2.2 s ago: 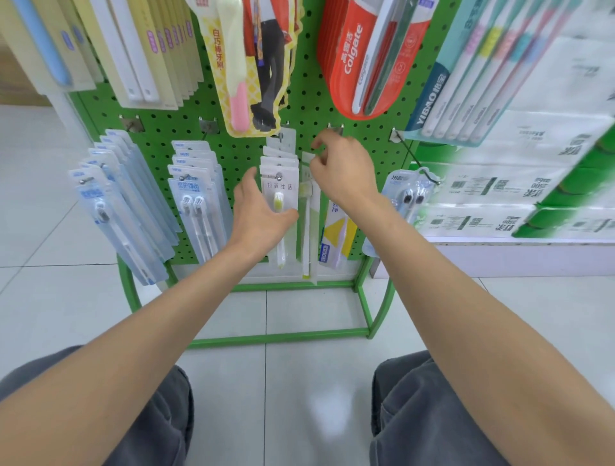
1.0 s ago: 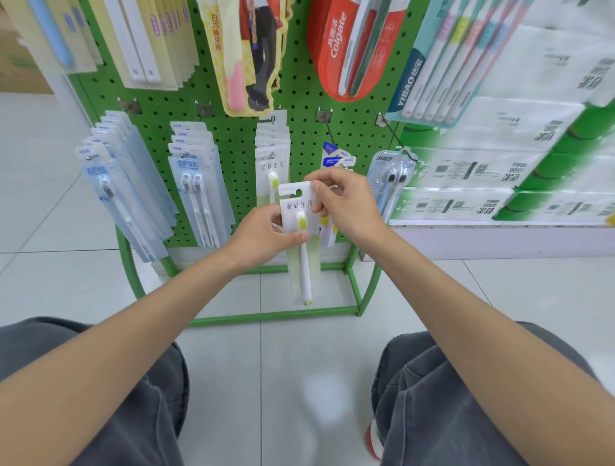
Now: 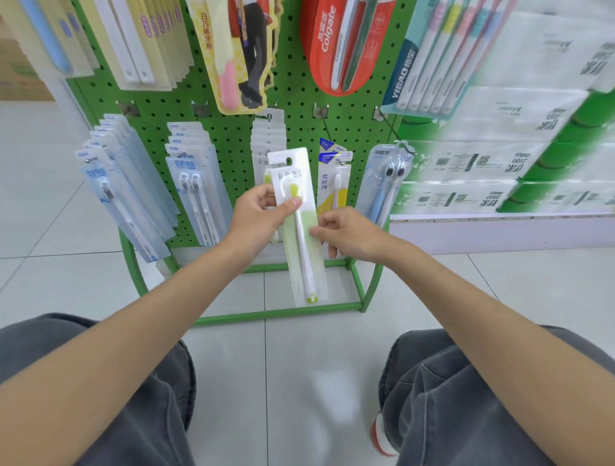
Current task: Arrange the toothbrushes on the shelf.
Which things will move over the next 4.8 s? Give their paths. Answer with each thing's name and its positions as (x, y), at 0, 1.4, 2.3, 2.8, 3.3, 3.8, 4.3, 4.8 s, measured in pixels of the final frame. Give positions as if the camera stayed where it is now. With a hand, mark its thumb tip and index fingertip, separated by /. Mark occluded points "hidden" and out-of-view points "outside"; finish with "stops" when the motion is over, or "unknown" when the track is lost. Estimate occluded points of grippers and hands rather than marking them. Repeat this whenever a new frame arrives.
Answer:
green-bristled toothbrush in white pack: (299, 229) (301, 215) (315, 237) (308, 225) (292, 228) (297, 233) (311, 172) (307, 157)
left hand: (299, 199)/(294, 194) (292, 210)/(294, 186) (310, 224)/(323, 204) (305, 194)/(327, 205) (318, 219)/(301, 216) (315, 218)/(302, 224) (277, 176)/(263, 170) (275, 170)/(241, 150)
right hand: (311, 229)/(324, 242) (301, 290)/(300, 268) (344, 167)/(339, 175) (334, 153)/(326, 165) (321, 164)/(308, 175) (322, 174)/(313, 175) (329, 123)/(324, 142) (316, 116)/(322, 131)

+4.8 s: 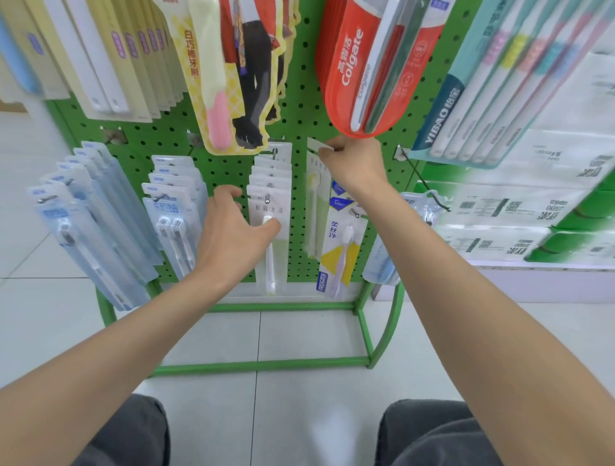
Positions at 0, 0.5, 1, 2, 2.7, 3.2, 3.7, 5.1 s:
green-bristled toothbrush in white pack: (316, 200) (302, 203) (284, 162) hidden hidden hidden hidden hidden
blue-bristled toothbrush in white pack: (281, 149) (281, 149) (284, 165) (291, 195) (303, 229) (285, 306) (294, 330) (281, 263)
left hand: (276, 216)/(238, 189) (280, 216)/(245, 189) (277, 216)/(248, 191) (273, 216)/(245, 192) (272, 238)/(228, 200) (306, 265)/(279, 225) (334, 316)/(322, 272) (307, 257)/(265, 202)
right hand: (329, 154)/(335, 171) (296, 153)/(293, 147) (291, 158)/(282, 156) (305, 146)/(303, 151) (326, 173)/(325, 184) (323, 229)/(319, 238) (338, 255)/(347, 273) (288, 356)/(277, 302)

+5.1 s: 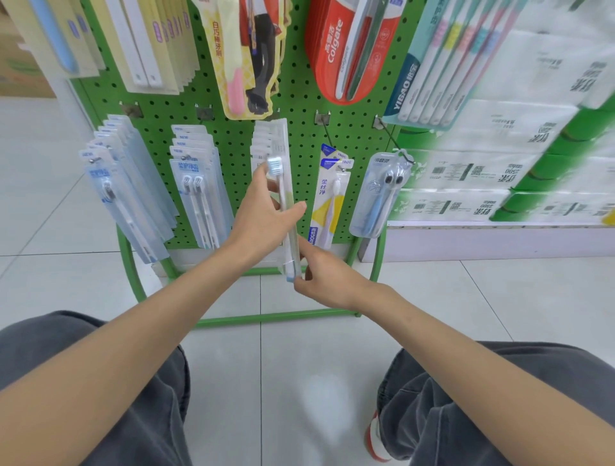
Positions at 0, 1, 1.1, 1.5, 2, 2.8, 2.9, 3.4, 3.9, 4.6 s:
blue-bristled toothbrush in white pack: (286, 202) (309, 226) (312, 228) (314, 225) (313, 229) (311, 211) (312, 198) (304, 176) (299, 158) (280, 125)
left hand: (305, 200)/(270, 160) (305, 211)/(316, 197) (308, 214)/(320, 200) (302, 195)/(322, 207) (328, 220)/(322, 201) (310, 198)/(286, 196) (295, 184)/(277, 191) (282, 164)/(260, 189) (280, 161)/(258, 184) (279, 159)/(258, 183)
right hand: (293, 279)/(282, 241) (340, 194)/(339, 177) (347, 183)/(343, 171) (349, 166)/(340, 166) (329, 158)/(323, 164) (325, 162)/(317, 161) (324, 155)/(314, 161) (320, 131)/(329, 142) (307, 119)/(308, 120) (292, 123)/(285, 121)

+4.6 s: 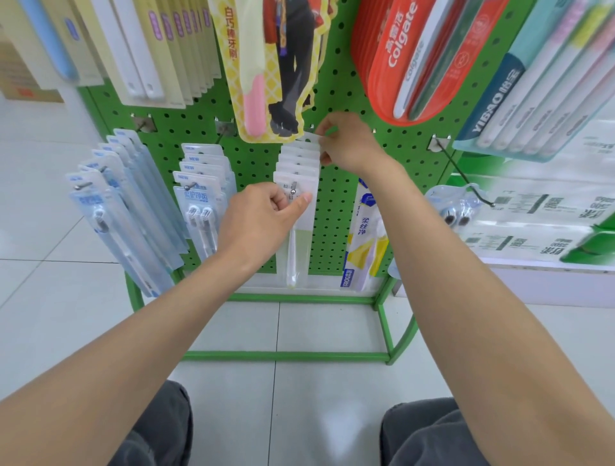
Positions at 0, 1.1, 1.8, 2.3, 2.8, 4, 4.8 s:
FROG toothbrush in yellow-white pack: (366, 240) (366, 240) (363, 235) (359, 235) (357, 241) (325, 292) (340, 286)
left hand: (308, 189)/(280, 219) (339, 220)/(317, 246) (355, 234)/(347, 207) (368, 216)/(366, 204) (363, 202)/(364, 207) (328, 234)/(326, 235) (324, 232)/(328, 231)
right hand: (328, 141)/(319, 140) (381, 189)/(386, 164) (401, 204)/(394, 201) (396, 211)/(390, 209) (405, 215)/(395, 203) (350, 241)/(327, 271) (333, 383)/(336, 369)

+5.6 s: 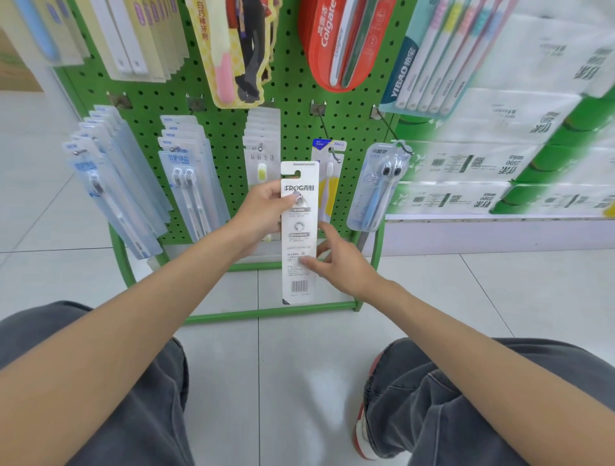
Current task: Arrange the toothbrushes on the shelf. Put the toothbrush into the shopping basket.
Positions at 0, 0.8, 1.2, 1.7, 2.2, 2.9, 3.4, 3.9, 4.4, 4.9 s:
FROG toothbrush in yellow-white pack: (300, 233) (305, 233) (307, 231) (305, 215) (293, 218) (252, 229) (24, 342) outside outside hidden
left hand: (296, 196)/(306, 192) (312, 212)/(312, 195) (310, 211)/(313, 194) (302, 188)/(322, 203) (305, 211)/(302, 213) (262, 224)/(229, 226) (32, 332)/(2, 370) outside outside (67, 348)/(64, 362)
right hand: (298, 259)/(310, 221) (321, 202)/(317, 208) (323, 199)/(318, 204) (331, 189)/(321, 193) (342, 181)/(326, 187) (313, 222)/(303, 217) (113, 293)/(89, 297) outside (5, 433)/outside (80, 302)/(70, 306)

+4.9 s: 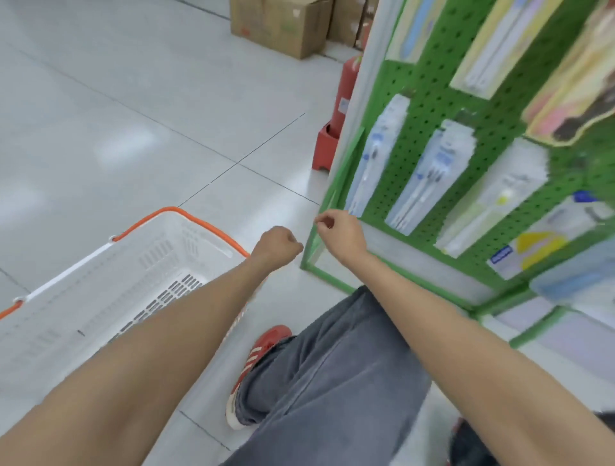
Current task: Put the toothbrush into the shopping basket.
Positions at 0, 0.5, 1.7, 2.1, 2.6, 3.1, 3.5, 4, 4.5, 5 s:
FROG toothbrush in yellow-white pack: (544, 237) (544, 237) (519, 259) (513, 281) (531, 275) (523, 265) (520, 261) (529, 252) (535, 270) (527, 287)
left hand: (297, 249)/(290, 256) (515, 252)/(514, 261) (519, 247)/(517, 255) (522, 263)/(517, 266) (543, 254)/(545, 260) (537, 236)/(533, 240) (532, 231)/(523, 233) (554, 250)/(546, 246) (547, 263)/(562, 260) (540, 283)/(559, 281)
right hand: (323, 225)/(314, 225) (537, 251)/(522, 247) (548, 251)/(536, 255) (554, 252)/(553, 268) (594, 247)/(562, 264) (511, 292)/(510, 296) (490, 324)/(493, 320) (503, 320)/(514, 276) (516, 294)/(529, 319) outside/(605, 279)

